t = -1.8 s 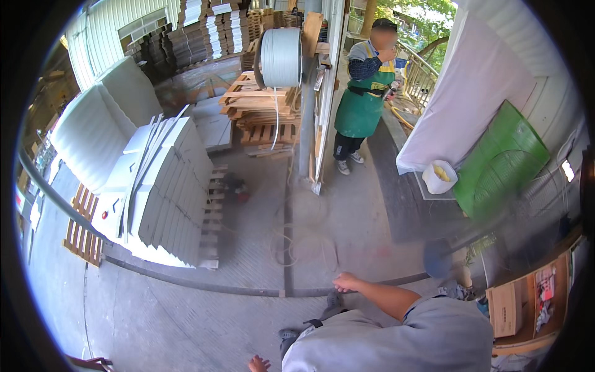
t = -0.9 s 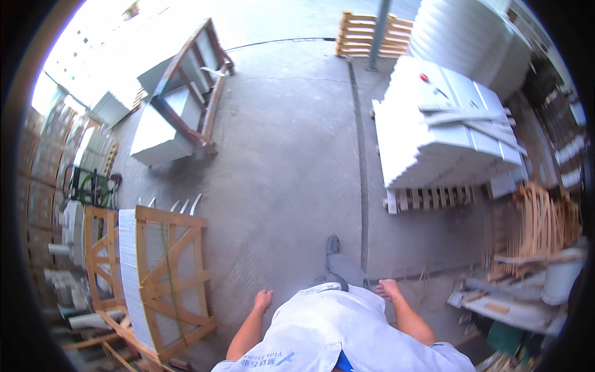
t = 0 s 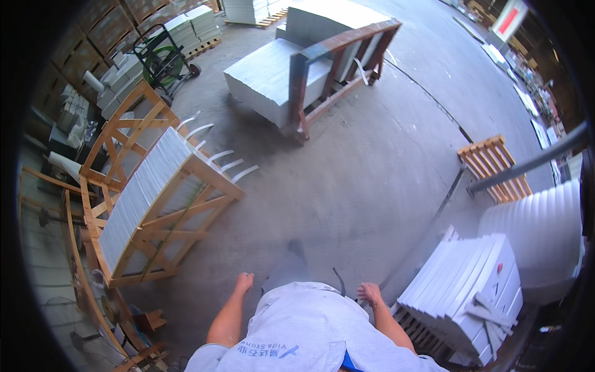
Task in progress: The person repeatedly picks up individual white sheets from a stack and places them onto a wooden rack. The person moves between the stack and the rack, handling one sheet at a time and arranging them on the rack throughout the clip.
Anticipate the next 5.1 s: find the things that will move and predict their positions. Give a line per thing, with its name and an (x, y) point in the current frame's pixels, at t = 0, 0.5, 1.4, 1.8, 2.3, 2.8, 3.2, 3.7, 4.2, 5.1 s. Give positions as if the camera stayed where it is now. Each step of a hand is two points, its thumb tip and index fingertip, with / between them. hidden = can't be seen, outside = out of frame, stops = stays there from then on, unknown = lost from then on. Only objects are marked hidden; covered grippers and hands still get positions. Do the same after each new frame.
left hand: (252, 275)/(251, 278) (253, 215)/(254, 222) (216, 142)/(220, 149) (209, 129)/(210, 135) (188, 120)/(190, 126) (177, 87)/(179, 92) (175, 90)/(177, 95) (175, 66)/(174, 71) (196, 39)/(195, 41) (248, 33)/(249, 35)
right hand: (361, 283)/(359, 286) (366, 220)/(366, 224) (258, 75)/(260, 82) (273, 84)/(275, 89) (234, 53)/(237, 59) (227, 52)/(232, 55) (219, 44)/(221, 47) (228, 47)/(228, 50) (203, 64)/(200, 66) (213, 65)/(213, 67)

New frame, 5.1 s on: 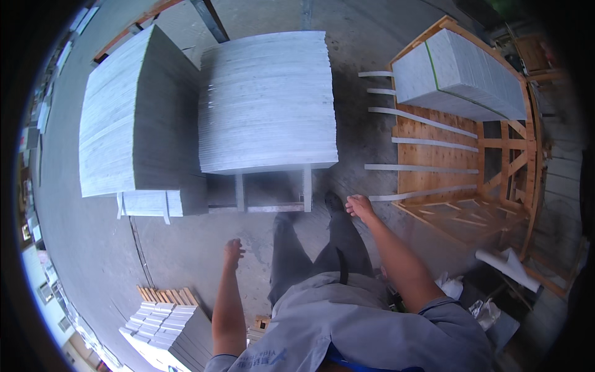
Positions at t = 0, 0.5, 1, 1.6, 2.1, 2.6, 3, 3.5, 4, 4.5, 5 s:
white marble tile: (270, 168) (270, 170) (271, 177) (279, 192) (324, 231) (433, 249) (493, 253) (497, 230) (505, 203) (502, 206) (518, 202)
left hand: (239, 240)/(239, 240) (200, 171)/(201, 175) (204, 173)/(206, 177) (208, 202)/(210, 201) (228, 228)/(234, 231) (305, 224)/(316, 230) (421, 222)/(421, 213) (451, 223)/(446, 213) (507, 245)/(499, 233) (519, 241)/(512, 231) (527, 217)/(521, 207)
right hand: (348, 197)/(346, 200) (335, 157)/(343, 160) (338, 165)/(345, 170) (311, 192)/(310, 193) (345, 250)/(342, 247) (433, 319)/(432, 312) (478, 311)/(483, 305) (512, 266)/(514, 256) (497, 223)/(500, 213) (491, 212)/(492, 204) (520, 209)/(519, 205)

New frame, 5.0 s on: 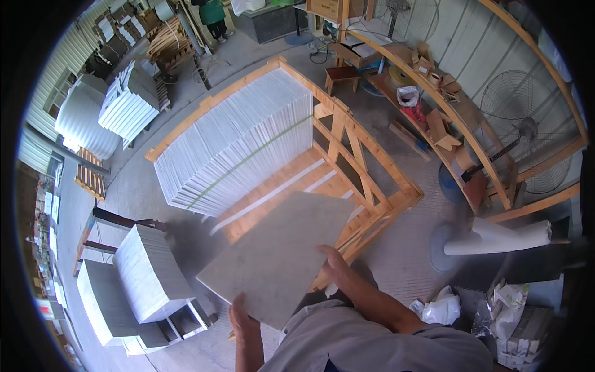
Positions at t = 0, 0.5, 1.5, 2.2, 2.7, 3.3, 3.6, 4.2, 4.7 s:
white marble tile: (277, 256) (307, 224) (330, 212) (347, 200) (358, 192) (362, 191) stops
left hand: (241, 292)/(241, 279) (282, 237)/(276, 232) (329, 219)/(325, 223) (346, 204)/(343, 208) (358, 195)/(355, 200) (364, 194)/(361, 199) stops
right hand: (317, 247)/(314, 242) (334, 223)/(332, 226) (402, 187)/(406, 186) stops

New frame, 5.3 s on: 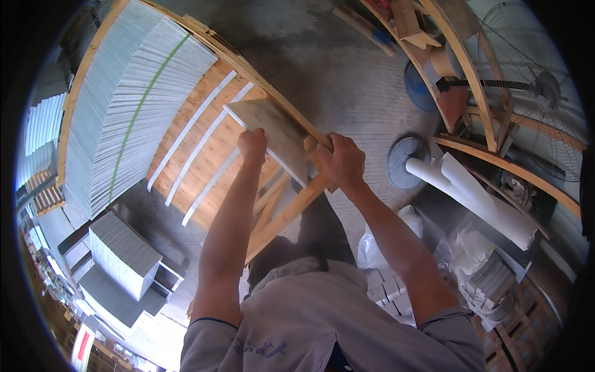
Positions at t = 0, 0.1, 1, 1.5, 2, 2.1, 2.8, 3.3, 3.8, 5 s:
white marble tile: (273, 133) (272, 134) (270, 132) (272, 131) (277, 128) (275, 128) (281, 115) (280, 118) (281, 110) (281, 110)
left hand: (260, 128)/(261, 137) (260, 129)/(261, 137) (277, 142)/(274, 146) (279, 143)/(277, 146) (284, 127)/(292, 136) (279, 126)/(293, 137) (292, 113)/(303, 121) (292, 129)/(300, 133) (268, 152)/(274, 154) (296, 144)/(299, 139)
right hand: (322, 146)/(331, 138) (323, 146)/(331, 138) (322, 145)/(330, 139) (323, 146)/(331, 139) (330, 140)/(334, 137) (336, 138)/(336, 136) (340, 138)/(339, 135) (339, 139)/(339, 136) (333, 138)/(336, 137) (364, 132)/(364, 136)

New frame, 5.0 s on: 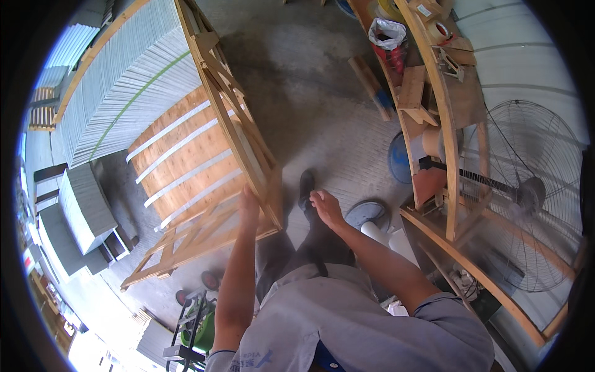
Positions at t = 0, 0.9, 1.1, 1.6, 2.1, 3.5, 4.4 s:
white marble tile: (238, 149) (227, 157) (222, 162) (229, 161) (232, 158) (254, 159) (255, 159)
left hand: (248, 185)/(254, 180) (249, 183)/(247, 177) (246, 184)/(245, 178) (254, 188)/(244, 180) (259, 192)/(248, 180) (285, 211)/(290, 201) (274, 178)/(257, 178)
right hand: (311, 194)/(313, 196) (220, 129)/(212, 121) (214, 133)/(205, 124) (219, 134)/(209, 128) (222, 126)/(222, 122) (241, 127)/(244, 116) (248, 125)/(248, 112)

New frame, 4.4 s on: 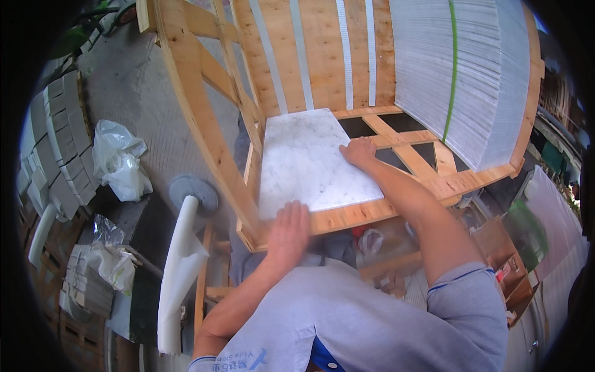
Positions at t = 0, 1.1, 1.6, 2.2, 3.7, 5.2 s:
white marble tile: (309, 162) (310, 164) (324, 164) (328, 169) (309, 187) (310, 188)
left hand: (301, 227)/(303, 206) (302, 228)/(303, 209) (292, 228)/(300, 204) (283, 211)/(286, 193) (242, 248)/(240, 243) (294, 252)/(294, 248)
right hand: (343, 147)/(355, 146) (332, 131)/(336, 134) (351, 83)/(354, 86) (436, 212)/(432, 203) (335, 185)/(337, 179) (328, 184)/(333, 175)

